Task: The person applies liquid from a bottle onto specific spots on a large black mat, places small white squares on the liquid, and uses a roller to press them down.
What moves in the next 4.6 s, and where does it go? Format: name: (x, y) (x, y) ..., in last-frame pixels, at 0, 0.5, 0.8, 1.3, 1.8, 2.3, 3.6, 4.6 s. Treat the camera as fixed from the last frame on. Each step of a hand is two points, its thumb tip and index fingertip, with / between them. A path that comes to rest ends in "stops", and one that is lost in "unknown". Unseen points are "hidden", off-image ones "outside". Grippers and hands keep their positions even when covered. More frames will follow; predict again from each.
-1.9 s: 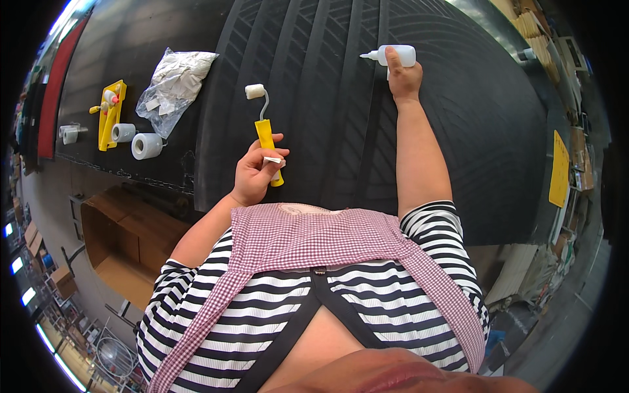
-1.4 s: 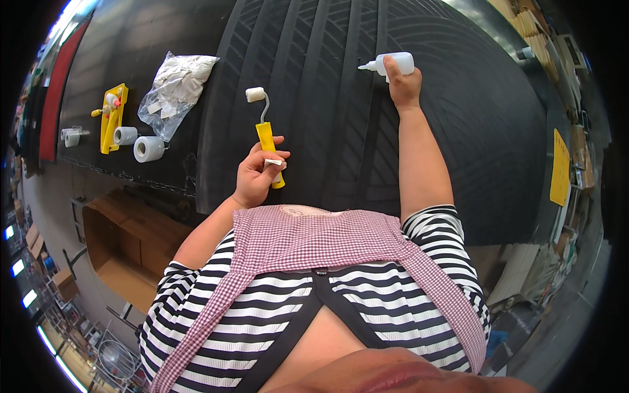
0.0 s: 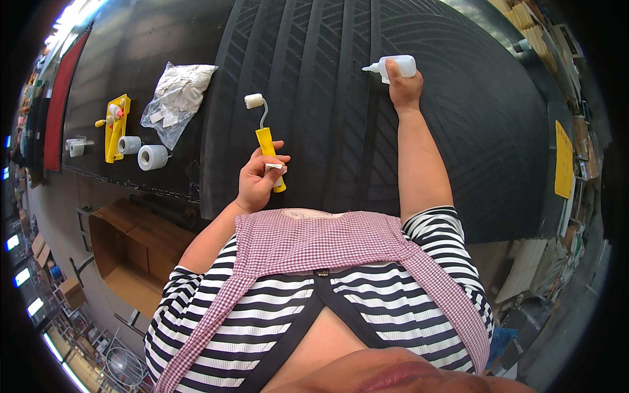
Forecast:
translucent squeeze bottle: (395, 67) (397, 72) (390, 72) (396, 67) (390, 61) (389, 64) (444, 92) (441, 96)
small yellow-handled roller: (265, 142) (264, 142) (264, 142) (264, 141) (264, 142) (264, 142) (264, 135) (291, 130)
stack of small white labels: (274, 167) (275, 166) (275, 166) (274, 166) (274, 167) (274, 167) (276, 158) (301, 141)
left hand: (283, 169)/(285, 166) (283, 168)/(285, 167) (283, 168)/(285, 166) (283, 169)/(285, 166) (283, 169)/(285, 166) (283, 169)/(285, 167) (280, 152)/(285, 146) (304, 135)/(310, 132)
right hand: (387, 60)/(390, 63) (390, 65)/(389, 67) (382, 66)/(383, 67) (390, 59)/(388, 62) (381, 53)/(387, 59) (381, 57)/(384, 61) (446, 97)/(438, 85) (315, 133)/(316, 124)

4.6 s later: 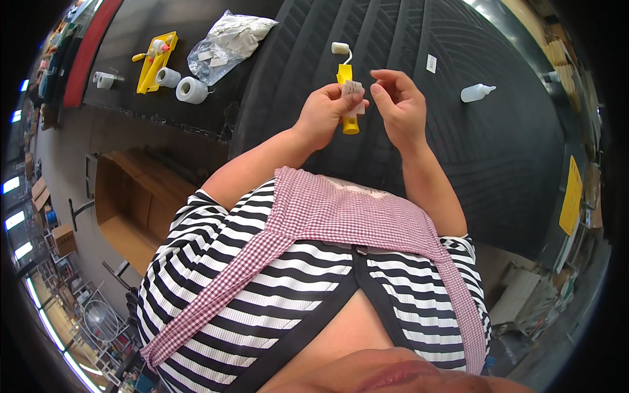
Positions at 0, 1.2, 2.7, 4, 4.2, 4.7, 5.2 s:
small yellow-handled roller: (346, 84) (328, 81) (330, 85) (331, 84) (347, 77) (410, 94) (410, 76)
stack of small white labels: (354, 96) (334, 91) (334, 108) (337, 107) (351, 101) (367, 102) (365, 121)
small white label: hidden (420, 81) (406, 58) (408, 55) stops
left hand: (359, 90)/(362, 92) (339, 90)/(344, 88) (342, 114)/(345, 110) (344, 113)/(347, 109) (359, 106)/(365, 105) (372, 111)/(376, 107) (366, 128)/(370, 127)
right hand: (371, 90)/(373, 82) (416, 83)/(416, 79) (409, 56)/(412, 55) (415, 45)/(419, 47) (391, 89)/(400, 85) (400, 112)/(417, 93) (406, 88)/(413, 74)

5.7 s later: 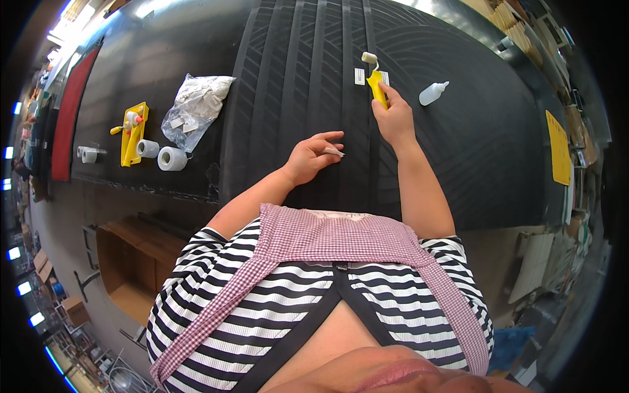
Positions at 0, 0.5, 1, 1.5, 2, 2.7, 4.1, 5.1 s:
translucent squeeze bottle: (431, 93) (431, 93) (431, 93) (431, 93) (433, 82) (346, 54) (351, 61) (358, 58)
small yellow-handled roller: (377, 88) (366, 106) (366, 118) (318, 133) (275, 137) stops
stack of small white labels: (333, 151) (333, 150) (333, 151) (322, 145) (284, 151) stops
left hand: (337, 158)/(341, 156) (336, 157)/(340, 155) (336, 157)/(339, 155) (327, 145)/(333, 139) (291, 149)/(293, 146) (294, 154)/(295, 152) stops
right hand: (376, 100)/(379, 85) (364, 120)/(370, 102) (365, 133)/(371, 112) (362, 145)/(373, 137) (423, 86)/(433, 86) (340, 53)/(353, 53) (344, 59)/(349, 61) (348, 58)/(356, 58)

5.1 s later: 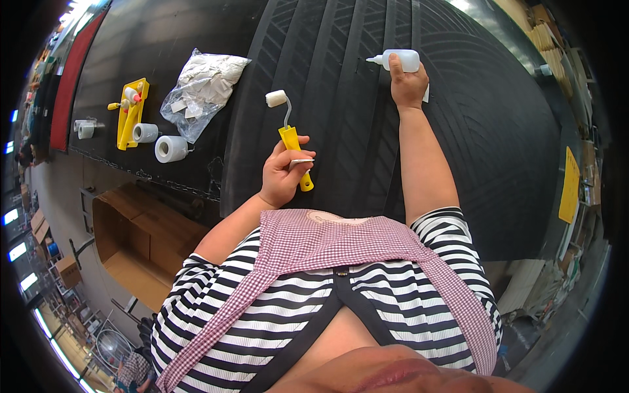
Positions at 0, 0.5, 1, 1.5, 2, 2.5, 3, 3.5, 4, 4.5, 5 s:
translucent squeeze bottle: (399, 60) (399, 66) (395, 66) (394, 68) (394, 59) (398, 61) (398, 63) (439, 64) (461, 95) stops
small yellow-handled roller: (290, 140) (290, 140) (289, 140) (290, 140) (289, 140) (289, 141) (290, 140) (290, 140) (294, 133) (317, 132) (309, 133)
stack of small white labels: (302, 161) (301, 161) (301, 161) (301, 161) (301, 162) (301, 162) (301, 161) (301, 163) (302, 144) (323, 137) (314, 134)
right hand: (387, 57)/(395, 58) (388, 61)/(394, 61) (390, 61)/(389, 63) (387, 63)/(389, 64) (387, 54)/(391, 57) (390, 56)/(394, 60) (390, 57)/(393, 60) (447, 63)/(431, 58) (463, 96)/(455, 87) (338, 134)/(340, 129) (338, 128)/(336, 126)

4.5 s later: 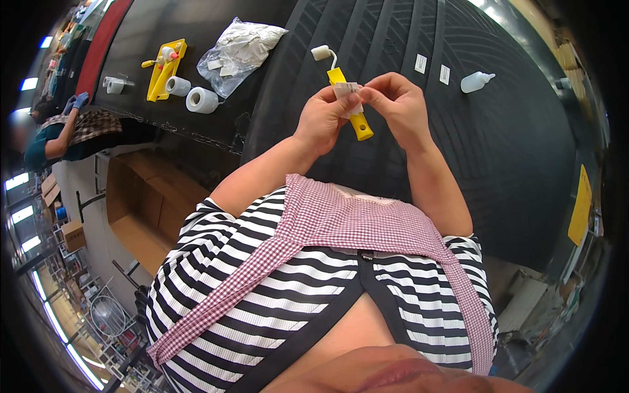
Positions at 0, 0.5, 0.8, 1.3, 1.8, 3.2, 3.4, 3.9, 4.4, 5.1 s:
small yellow-handled roller: (343, 91) (336, 93) (315, 87) (310, 91) (308, 91) (366, 96) (380, 96) (390, 75) (395, 71) (392, 68)
stack of small white labels: (348, 96) (340, 93) (326, 99) (321, 108) (321, 109) (368, 110) (341, 95) (344, 113) stops
small white label: hidden (351, 100) (386, 80) (387, 52) (388, 49) stops
left hand: (352, 91)/(356, 88) (346, 91)/(349, 88) (334, 96)/(335, 92) (329, 111)/(330, 105) (330, 113)/(330, 106) (373, 109)/(378, 106) (347, 93)/(353, 91) (350, 115)/(352, 116) stops
right hand: (362, 92)/(365, 90) (363, 88)/(361, 87) (391, 74)/(391, 69) (396, 49)/(397, 49) (395, 46)/(397, 48) (359, 127)/(386, 92) (370, 117)/(386, 93) (383, 83)/(395, 69) (388, 80)/(401, 64) (387, 76)/(396, 62)

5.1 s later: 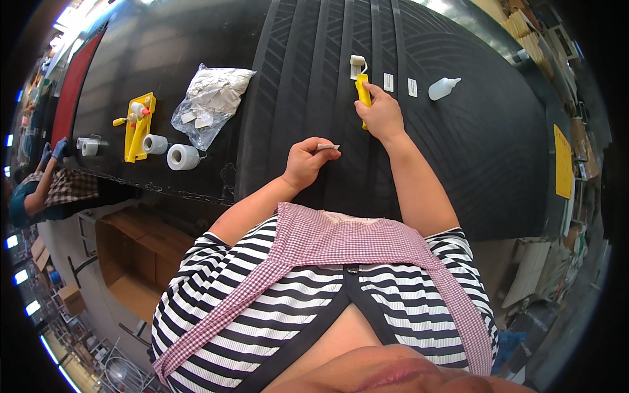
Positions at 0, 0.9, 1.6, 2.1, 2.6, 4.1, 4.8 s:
translucent squeeze bottle: (441, 88) (441, 88) (441, 88) (444, 88) (402, 70) (355, 54) (355, 54)
small yellow-handled roller: (363, 91) (361, 113) (323, 140) (270, 142) stops
stack of small white labels: (328, 147) (329, 149) (333, 157) (280, 156) (284, 153) (287, 162) (288, 162)
left hand: (334, 151)/(335, 149) (335, 153)/(336, 150) (338, 152)/(341, 145) (290, 156)/(292, 153) (292, 154)/(293, 152) (298, 163)/(297, 159) (298, 162)/(297, 159)
right hand: (359, 101)/(365, 84) (356, 127)/(364, 108) (340, 172)/(348, 160) (433, 89)/(447, 89) (410, 70)/(403, 70) (347, 51)/(352, 52) (347, 53)/(352, 52)

